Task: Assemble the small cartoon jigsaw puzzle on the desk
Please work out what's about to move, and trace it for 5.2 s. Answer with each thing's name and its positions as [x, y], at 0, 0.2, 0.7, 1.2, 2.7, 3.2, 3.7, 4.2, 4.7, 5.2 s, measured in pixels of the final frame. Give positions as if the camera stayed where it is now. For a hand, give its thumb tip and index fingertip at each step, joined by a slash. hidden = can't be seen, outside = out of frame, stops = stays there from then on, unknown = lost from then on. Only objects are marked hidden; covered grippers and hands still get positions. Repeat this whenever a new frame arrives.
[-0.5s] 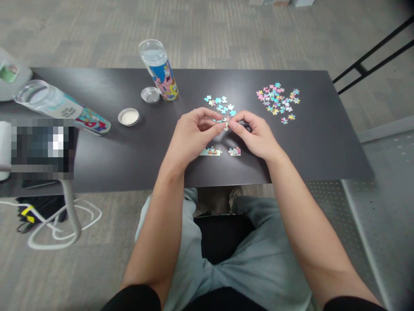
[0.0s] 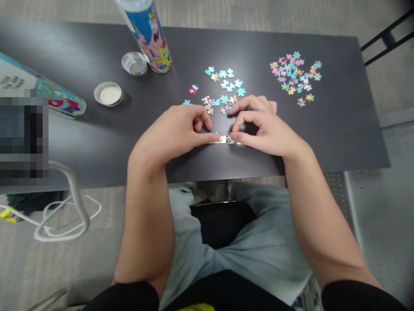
white patterned puzzle piece: [230, 137] [228, 137] [236, 128] [249, 115] hidden hidden hidden hidden hidden hidden
cream and pink puzzle piece: [210, 111] [210, 111] [210, 111] [210, 111] [214, 115] [212, 122] [212, 124] [236, 132] [234, 140] [234, 140]
left hand: [217, 141]/[209, 134] [215, 143]/[208, 135] [216, 143]/[208, 134] [200, 134]/[186, 130] [193, 119]/[182, 118] [203, 129]/[183, 118] [200, 139]/[183, 121] [213, 137]/[186, 121] [206, 139]/[191, 121] [213, 130]/[192, 121]
right hand: [229, 136]/[233, 137] [229, 136]/[233, 137] [233, 127]/[235, 128] [244, 108]/[245, 108] [219, 118]/[216, 114] [214, 126]/[215, 120] [209, 128]/[215, 127] [230, 137]/[240, 123] [228, 143]/[236, 136] [229, 139]/[231, 140]

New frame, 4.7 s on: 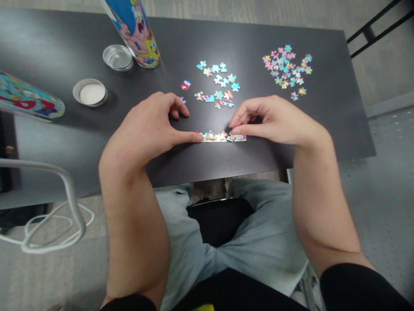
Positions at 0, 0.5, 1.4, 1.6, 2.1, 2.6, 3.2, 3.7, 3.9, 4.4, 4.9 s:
left hand: [202, 138]/[185, 119] [209, 128]/[186, 119] [201, 135]/[186, 118] [198, 135]/[185, 118] [192, 140]/[186, 118] [200, 120]/[193, 112] [232, 136]/[225, 130] [230, 134]/[218, 131] [214, 137]/[199, 130] [178, 108]/[174, 99] [181, 108]/[182, 103]
right hand: [226, 140]/[233, 133] [226, 136]/[228, 137] [229, 137]/[225, 136] [230, 137]/[224, 135] [228, 141]/[231, 138] [234, 137]/[242, 131] [235, 140]/[242, 133] [236, 141]/[242, 134] [238, 135]/[246, 125] [244, 115]/[247, 105] [247, 114]/[249, 101]

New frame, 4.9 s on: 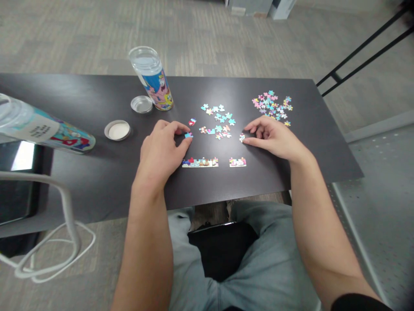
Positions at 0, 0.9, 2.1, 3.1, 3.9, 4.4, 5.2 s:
white patterned puzzle piece: [242, 137] [233, 135] stops
pale puzzle edge piece: [209, 111] [209, 111] [224, 129] [226, 161] stops
left hand: [188, 139]/[189, 134] [189, 139]/[190, 134] [208, 160]/[197, 129] [212, 162]/[197, 126] [216, 163]/[200, 127] [215, 165]/[197, 126] [218, 159]/[207, 126]
right hand: [244, 142]/[245, 132] [231, 141]/[235, 135] [219, 132]/[221, 129] [223, 163]/[225, 159] [226, 163]/[226, 159] [223, 163]/[225, 163] [231, 161]/[233, 155]

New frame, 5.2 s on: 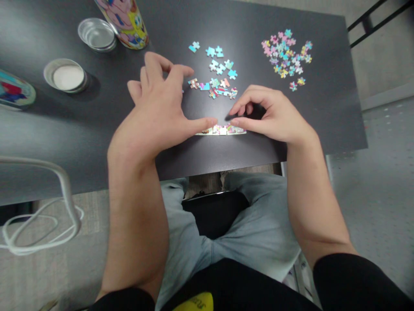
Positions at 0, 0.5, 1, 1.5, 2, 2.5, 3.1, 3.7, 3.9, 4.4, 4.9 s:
pale pink puzzle piece: [224, 83] [224, 83] [224, 83] [224, 83] [224, 83] [224, 83] [224, 83] [224, 84] [225, 88] [245, 102] [241, 119]
left hand: [211, 126]/[197, 79] [231, 131]/[215, 82] [201, 103]/[186, 82] [198, 127]/[181, 119] [183, 104]/[171, 94] [186, 97]/[179, 88] [193, 91]/[190, 83] [190, 90]/[189, 81] [192, 91]/[190, 85] [195, 92]/[192, 84] [197, 88]/[193, 83]
right hand: [227, 127]/[229, 120] [230, 132]/[229, 122] [237, 129]/[239, 119] [237, 128]/[241, 120] [236, 98]/[244, 97] [226, 104]/[233, 91] [228, 103]/[227, 94] [224, 89]/[222, 86] [224, 93]/[227, 90] [235, 109]/[244, 101] [236, 122]/[241, 121]

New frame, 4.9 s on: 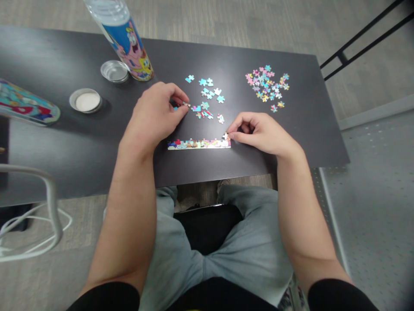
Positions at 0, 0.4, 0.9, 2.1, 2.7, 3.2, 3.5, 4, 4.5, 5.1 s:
white patterned puzzle piece: [221, 119] [221, 119] [222, 119] [227, 133] stops
pink multicolored puzzle piece: [187, 105] [186, 105] [187, 105] [187, 105] [186, 107] [185, 107] [185, 108] [191, 105] [212, 113] [228, 123]
left hand: [191, 110]/[188, 106] [190, 112]/[186, 107] [191, 110]/[187, 106] [193, 110]/[185, 107] [187, 111]/[184, 108] [187, 115]/[181, 109] [187, 117]/[182, 111] [200, 113]/[188, 107] [226, 115]/[201, 106] [183, 118]/[172, 113]
right hand: [223, 138]/[228, 138] [223, 121]/[219, 113] [220, 125]/[221, 121] [218, 130]/[226, 129] [223, 127]/[226, 126] [221, 127]/[225, 127] [223, 126]/[225, 127] [220, 120]/[227, 115] [208, 125]/[208, 115] [219, 123]/[230, 120]

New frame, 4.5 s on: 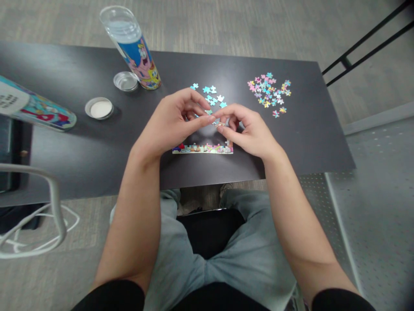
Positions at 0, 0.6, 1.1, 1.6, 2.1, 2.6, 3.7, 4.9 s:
pink multicolored puzzle piece: [215, 119] [230, 128] [228, 130] stops
bright blue puzzle piece: hidden [183, 118] [184, 118] [189, 118] [213, 123] [196, 128] [195, 129] [213, 122]
purple and blue puzzle piece: [200, 115] [200, 115] [200, 115] [200, 115] [200, 115] [200, 115] [195, 119] [229, 123]
left hand: [228, 121]/[205, 113] [188, 124]/[177, 119] [189, 126]/[180, 120] [192, 121]/[185, 117] [223, 126]/[209, 121] [196, 129]/[193, 124] [196, 136]/[192, 128] [213, 128]/[213, 122]
right hand: [211, 130]/[212, 121] [222, 128]/[233, 125] [224, 130]/[229, 129] [224, 122]/[230, 124] [205, 128]/[211, 120] [208, 117]/[204, 114] [200, 124]/[196, 119] [225, 122]/[227, 121]

